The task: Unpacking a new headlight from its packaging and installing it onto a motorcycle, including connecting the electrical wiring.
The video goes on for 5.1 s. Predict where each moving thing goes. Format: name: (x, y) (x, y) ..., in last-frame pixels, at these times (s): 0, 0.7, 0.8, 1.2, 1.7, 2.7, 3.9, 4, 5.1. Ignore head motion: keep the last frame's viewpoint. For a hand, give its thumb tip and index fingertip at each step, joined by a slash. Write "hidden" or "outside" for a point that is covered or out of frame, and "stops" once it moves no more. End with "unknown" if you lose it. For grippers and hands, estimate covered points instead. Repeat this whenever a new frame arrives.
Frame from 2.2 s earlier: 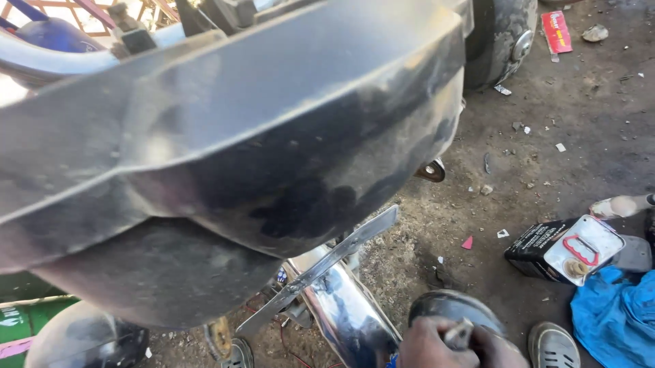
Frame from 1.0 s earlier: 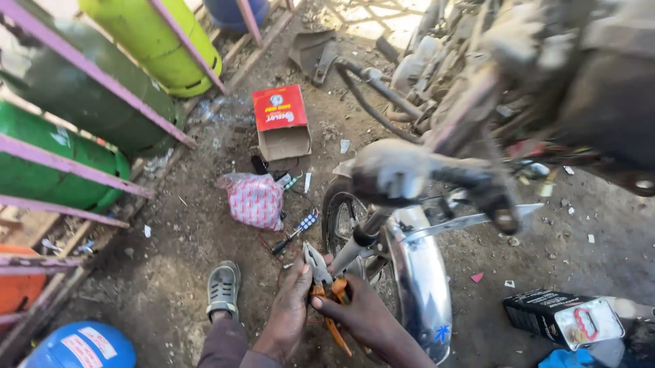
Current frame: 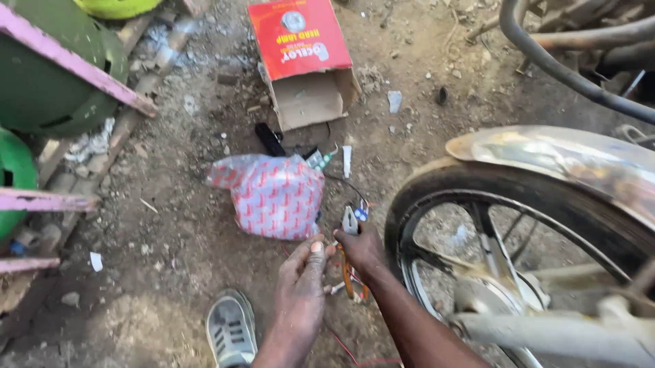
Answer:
orange-handled pliers: (351, 243) (320, 225) stops
red-printed plastic bag: (274, 195) (274, 195) (274, 195) (274, 195) (274, 195) (260, 188) (366, 261) (372, 264) (371, 277)
left hand: (318, 243)/(327, 232) (260, 155)/(284, 161) (257, 155)/(280, 162) (263, 168)/(268, 171) (304, 199)/(286, 197) (271, 211)/(271, 207) (384, 245)/(373, 283) (384, 259)/(366, 292) (300, 258)/(316, 261)
right hand: (335, 232)/(340, 232) (321, 65)/(313, 80) (312, 56)/(308, 76) (290, 47)/(291, 52) (296, 64)/(298, 73) (270, 196)/(291, 194) (394, 265)/(407, 259) (408, 280)/(426, 279) (407, 293)/(446, 310)

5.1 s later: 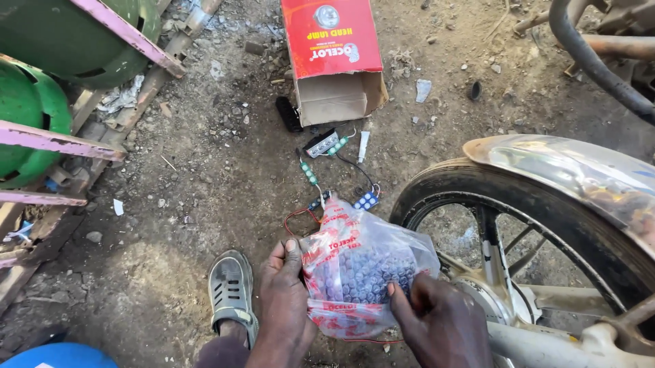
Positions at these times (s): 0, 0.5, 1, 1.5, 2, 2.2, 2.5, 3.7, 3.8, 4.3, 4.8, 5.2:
red-printed plastic bag: (360, 268) (349, 257) (370, 263) (374, 258) (358, 274) (329, 266) (306, 260) (294, 243) stops
bubble wrap pouch: (370, 278) (367, 278) (375, 271) (376, 274) (391, 313) (406, 310) (524, 302) hidden hidden hidden hidden hidden
new glossy black headlight: (368, 278) (364, 278) (373, 273) (374, 276) (389, 318) (406, 320) (524, 315) hidden hidden hidden hidden hidden
left hand: (292, 239)/(306, 244) (291, 236)/(311, 245) (328, 273)/(312, 210) (299, 252)/(333, 247) unknown
right hand: (390, 290)/(423, 312) (396, 278)/(394, 266) (414, 270)/(416, 281) (436, 276)/(442, 283) (482, 301)/(485, 307) (526, 364)/outside outside unknown

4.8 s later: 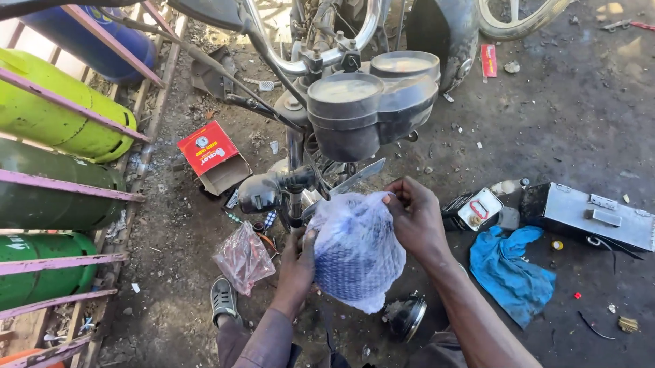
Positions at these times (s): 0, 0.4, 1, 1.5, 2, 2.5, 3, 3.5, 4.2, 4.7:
bubble wrap pouch: (356, 250) (359, 261) (339, 239) (344, 236) (342, 239) (338, 240) (345, 242) (332, 248) (332, 250) (331, 256)
new glossy black headlight: (353, 258) (359, 268) (346, 253) (349, 238) (344, 239) (340, 239) (346, 243) (334, 250) (333, 246) (331, 244)
left hand: (310, 234)/(312, 230) (339, 233)/(323, 231) (344, 254)/(343, 242) (349, 258)/(339, 272) (338, 254)/(335, 245) (341, 257)/(339, 255) (336, 263)/(340, 249) (295, 268)/(296, 262) (297, 241)/(297, 253) (294, 239)/(303, 248)
right hand: (385, 200)/(383, 201) (372, 216)/(372, 216) (364, 231)/(366, 228) (377, 211)/(383, 218) (388, 215)/(386, 219) (385, 214)/(385, 218) (396, 219)/(392, 223) (379, 234)/(373, 232) (357, 212)/(361, 220) (350, 210)/(360, 215)

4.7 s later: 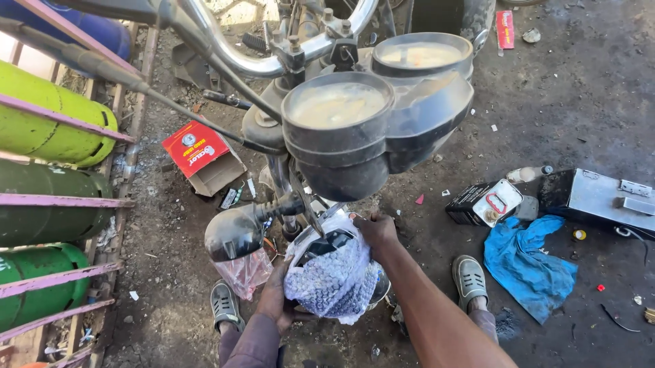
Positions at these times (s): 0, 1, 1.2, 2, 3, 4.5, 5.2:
bubble wrap pouch: (333, 274) outside outside (356, 321) outside stops
new glossy black headlight: (332, 262) (378, 289) (360, 266) (346, 259) (392, 284) (366, 269) (369, 276)
left hand: (288, 260)/(299, 267) (302, 278)/(308, 279) (301, 285)/(301, 279) (310, 280)/(322, 274) (280, 319)/(268, 305) (360, 276)/(344, 229) (382, 293)/(353, 227)
right hand: (353, 219)/(364, 226) (397, 255)/(412, 239) (392, 288)/(400, 238) (350, 254)/(381, 256) (404, 237)/(426, 265) (356, 257)/(354, 246) (362, 254)/(363, 244)

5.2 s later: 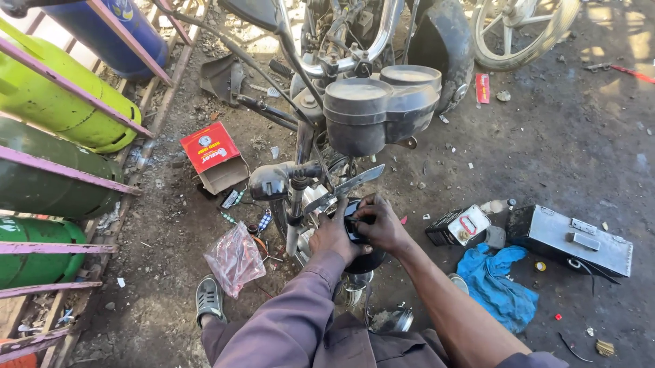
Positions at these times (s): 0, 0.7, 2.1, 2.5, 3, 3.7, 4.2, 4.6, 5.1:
new glossy black headlight: (358, 240) (360, 235) (362, 243) (363, 245) (361, 256) (372, 246) (361, 233) (360, 239) (359, 241)
left hand: (367, 248)/(349, 199) (359, 244)/(352, 201) (367, 263)/(346, 212) (351, 234)/(351, 212) (353, 200)/(352, 201) (381, 148)/(363, 153) (357, 167)/(356, 167) (360, 166)/(360, 164) (362, 177)/(362, 165)
right hand: (353, 225)/(355, 219) (360, 221)/(360, 215) (375, 194)/(362, 179) (378, 208)/(356, 201) (363, 209)/(364, 205) (389, 194)/(393, 191) (380, 191)/(382, 187) (375, 195)/(380, 191) (374, 194)/(378, 190)

